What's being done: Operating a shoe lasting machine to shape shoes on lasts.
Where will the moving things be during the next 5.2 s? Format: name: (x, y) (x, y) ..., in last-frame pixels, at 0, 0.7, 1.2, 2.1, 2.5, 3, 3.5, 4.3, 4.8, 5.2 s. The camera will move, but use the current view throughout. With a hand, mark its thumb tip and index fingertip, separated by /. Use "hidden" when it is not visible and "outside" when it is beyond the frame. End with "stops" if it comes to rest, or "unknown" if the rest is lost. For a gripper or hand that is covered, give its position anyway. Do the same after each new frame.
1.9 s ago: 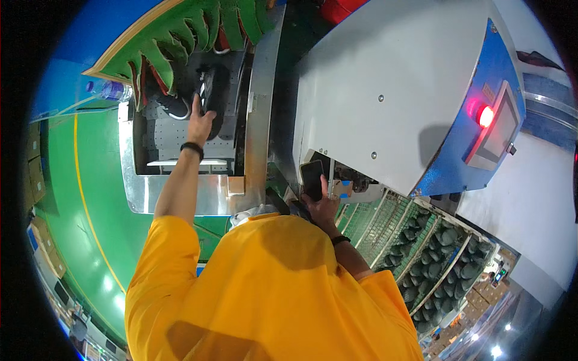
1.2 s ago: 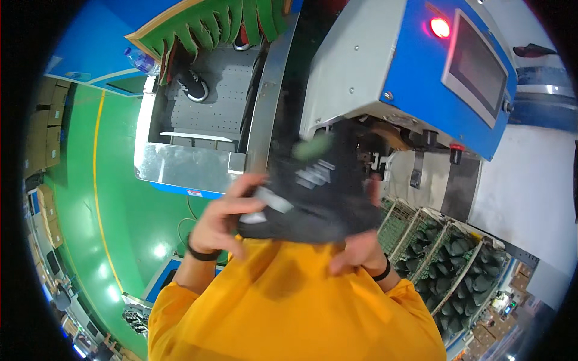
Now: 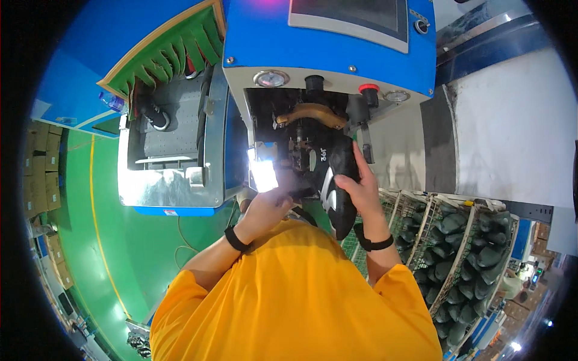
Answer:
black sneaker with white trim: (340, 188) (309, 161) (300, 180) (307, 228) (349, 256) (361, 264) (324, 252) (149, 179) stops
black sneaker with white trim: (154, 115) (154, 115) (154, 115) (154, 115) (154, 115) (154, 115) (154, 115) (154, 115) (161, 120) (171, 122)
green shoe last: (313, 160) (317, 146) (319, 137) (350, 244) (336, 334) hidden hidden hidden hidden hidden
left hand: (290, 197)/(288, 200) (259, 192)/(260, 197) (283, 170)/(298, 190) (292, 210)/(293, 206) (340, 249)/(344, 233) (351, 262)/(353, 249) (307, 250)/(301, 235) (157, 199)/(146, 192) (179, 118)/(162, 133) (168, 130)/(181, 128)
right hand: (341, 176)/(355, 142) (310, 144)/(334, 114) (298, 209)/(306, 179) (347, 257)/(354, 249) (333, 339)/(336, 333) (338, 340)/(342, 337) (367, 292)/(364, 289) (231, 83)/(240, 58) (255, 102)/(255, 93) (242, 88)/(242, 70)

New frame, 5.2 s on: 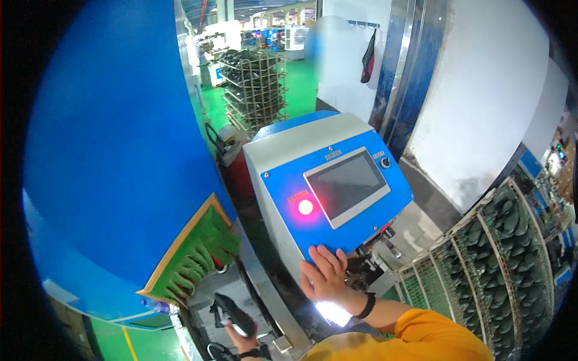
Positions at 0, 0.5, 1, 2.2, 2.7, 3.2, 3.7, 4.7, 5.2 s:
black sneaker with white trim: (234, 315) (345, 329) (417, 302) (368, 285) (390, 328) (375, 334) (411, 321) (420, 328) (398, 340)
green shoe last: hidden (297, 340) (369, 300) hidden (363, 289) (389, 301) outside hidden hidden
left hand: (229, 321)/(239, 315) (340, 351)/(315, 332) (393, 324)/(390, 328) (346, 310)/(353, 314) (369, 317)/(383, 322) (352, 319)/(358, 319) (405, 305)/(398, 310) (411, 315)/(404, 321) (367, 347)/(358, 342)
right hand: (309, 276)/(306, 265) (342, 336)/(316, 295) (404, 292)/(393, 298) (360, 279)/(364, 252) (392, 337)/(396, 305) (406, 315)/(412, 295) outside outside (460, 335)/(462, 334)

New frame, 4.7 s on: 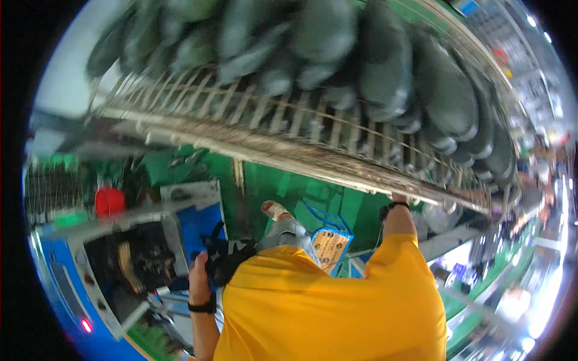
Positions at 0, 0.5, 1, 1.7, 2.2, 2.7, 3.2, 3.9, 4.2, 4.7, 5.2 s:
black sneaker with white trim: (226, 350) (226, 350) (229, 357) (350, 357) hidden hidden hidden hidden hidden hidden hidden
black sneaker with white trim: (226, 257) (214, 296) (222, 339) (354, 339) hidden hidden hidden hidden hidden hidden hidden
black sneaker with white trim: (163, 317) (163, 317) (163, 317) (163, 317) (163, 317) (174, 317) (174, 315) (155, 329) (162, 286) (151, 261) (158, 261)
green shoe last: hidden hidden hidden hidden hidden hidden hidden (155, 334) (170, 293) hidden hidden
left hand: (205, 252)/(216, 250) (207, 311)/(208, 302) (236, 338)/(240, 341) (358, 333)/(366, 333) (348, 334)/(352, 336) (188, 311)/(188, 320) (180, 306)/(179, 309) (177, 323)/(174, 322) (179, 297)/(187, 297) (183, 291)/(193, 288) (199, 302)/(209, 298)
right hand: (412, 177)/(410, 175) (353, 144)/(358, 137) (222, 199)/(226, 191) (209, 239)/(206, 236) (182, 292)/(181, 292) (122, 318)/(104, 315) (131, 320)/(114, 315) (157, 342)/(125, 307) (156, 277)/(144, 266) (150, 260)/(130, 244) (149, 262)/(129, 245)

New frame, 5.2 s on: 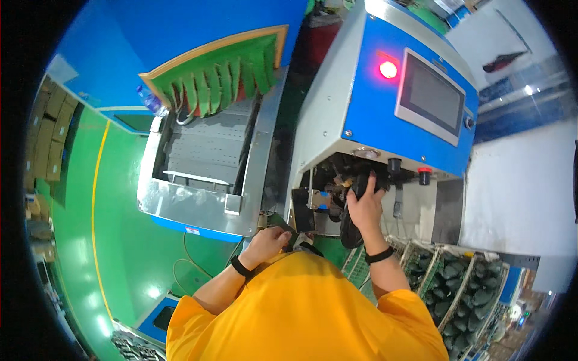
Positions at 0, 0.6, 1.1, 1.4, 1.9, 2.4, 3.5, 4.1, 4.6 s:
black sneaker with white trim: (356, 210) (353, 235) (326, 268) (327, 252) (347, 263) (269, 231) hidden (172, 197) (172, 197)
black sneaker with white trim: (184, 116) (184, 116) (184, 116) (184, 116) (184, 116) (184, 116) (188, 127) (212, 143) (355, 258)
green shoe last: hidden (359, 196) (348, 213) (380, 249) hidden hidden hidden hidden hidden
green shoe last: hidden hidden hidden hidden hidden hidden hidden (187, 154) (316, 231)
left hand: (290, 232)/(286, 238) (339, 220)/(342, 244) (322, 249)/(325, 257) (314, 222)/(320, 232) (347, 262)/(338, 256) (243, 248)/(242, 240) (201, 119)/(191, 114) (208, 163)/(205, 144) (318, 256)/(318, 251)
right hand: (353, 190)/(377, 171) (339, 253)/(354, 233) (341, 232)/(348, 217) (369, 270)/(383, 255) (415, 250)/(421, 255) (393, 238)/(393, 234) (349, 169)/(383, 159) (298, 195)/(337, 152) (355, 238)/(341, 232)

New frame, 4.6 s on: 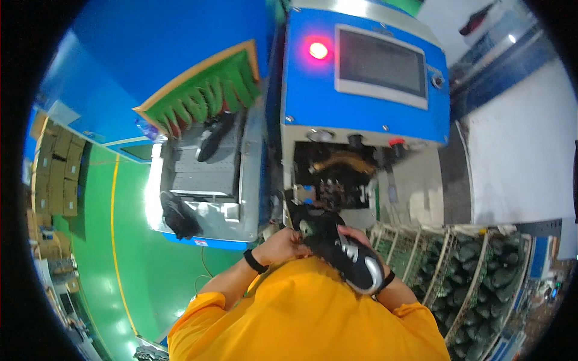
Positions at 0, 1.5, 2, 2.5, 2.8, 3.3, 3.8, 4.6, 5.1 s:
black sneaker with white trim: (179, 216) (179, 216) (179, 216) (179, 216) (179, 216) (179, 216) (176, 245) hidden hidden
black sneaker with white trim: (343, 250) (347, 200) (318, 266) (320, 251) (314, 259) (220, 228) (185, 236) hidden hidden
green shoe last: (306, 228) hidden (341, 208) (395, 248) hidden hidden hidden hidden hidden
left hand: (312, 253)/(313, 249) (318, 223)/(319, 231) (314, 243)/(321, 252) (301, 228)/(309, 233) (298, 245)/(294, 243) (201, 242)/(200, 235) (196, 256)/(190, 259) (214, 359)/(214, 360) (224, 176)/(214, 165)
right hand: (346, 231)/(332, 227) (336, 206)/(362, 186) (342, 232)/(354, 219) (381, 263)/(400, 257) (416, 264)/(422, 270) (384, 257)/(380, 256) (325, 236)/(326, 225) (305, 222)/(298, 218) (304, 132)/(320, 108)

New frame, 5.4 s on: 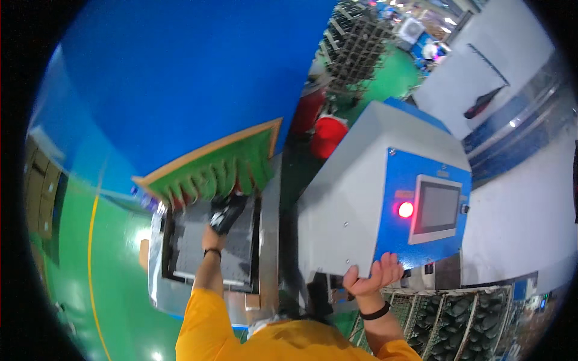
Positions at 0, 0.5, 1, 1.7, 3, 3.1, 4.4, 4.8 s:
black sneaker with white trim: (228, 213) (249, 265) (355, 325) (394, 320) (370, 316) (369, 322) (393, 340) (333, 349)
green shoe last: hidden hidden (321, 309) (380, 305) (371, 287) (371, 287) hidden hidden
left hand: (227, 232)/(216, 224) (250, 286)/(246, 280) (313, 316)/(317, 299) (360, 325)/(351, 329) (349, 305)/(350, 317) (353, 307)/(354, 320) (374, 332)/(360, 326) (284, 356)/(284, 342)
right hand: (356, 266)/(378, 258) (324, 296)/(356, 271) (346, 336)/(378, 281) (400, 307)/(396, 288) (361, 326)/(373, 310) (361, 335)/(370, 320) (409, 332)/(413, 334) (403, 320)/(404, 319)

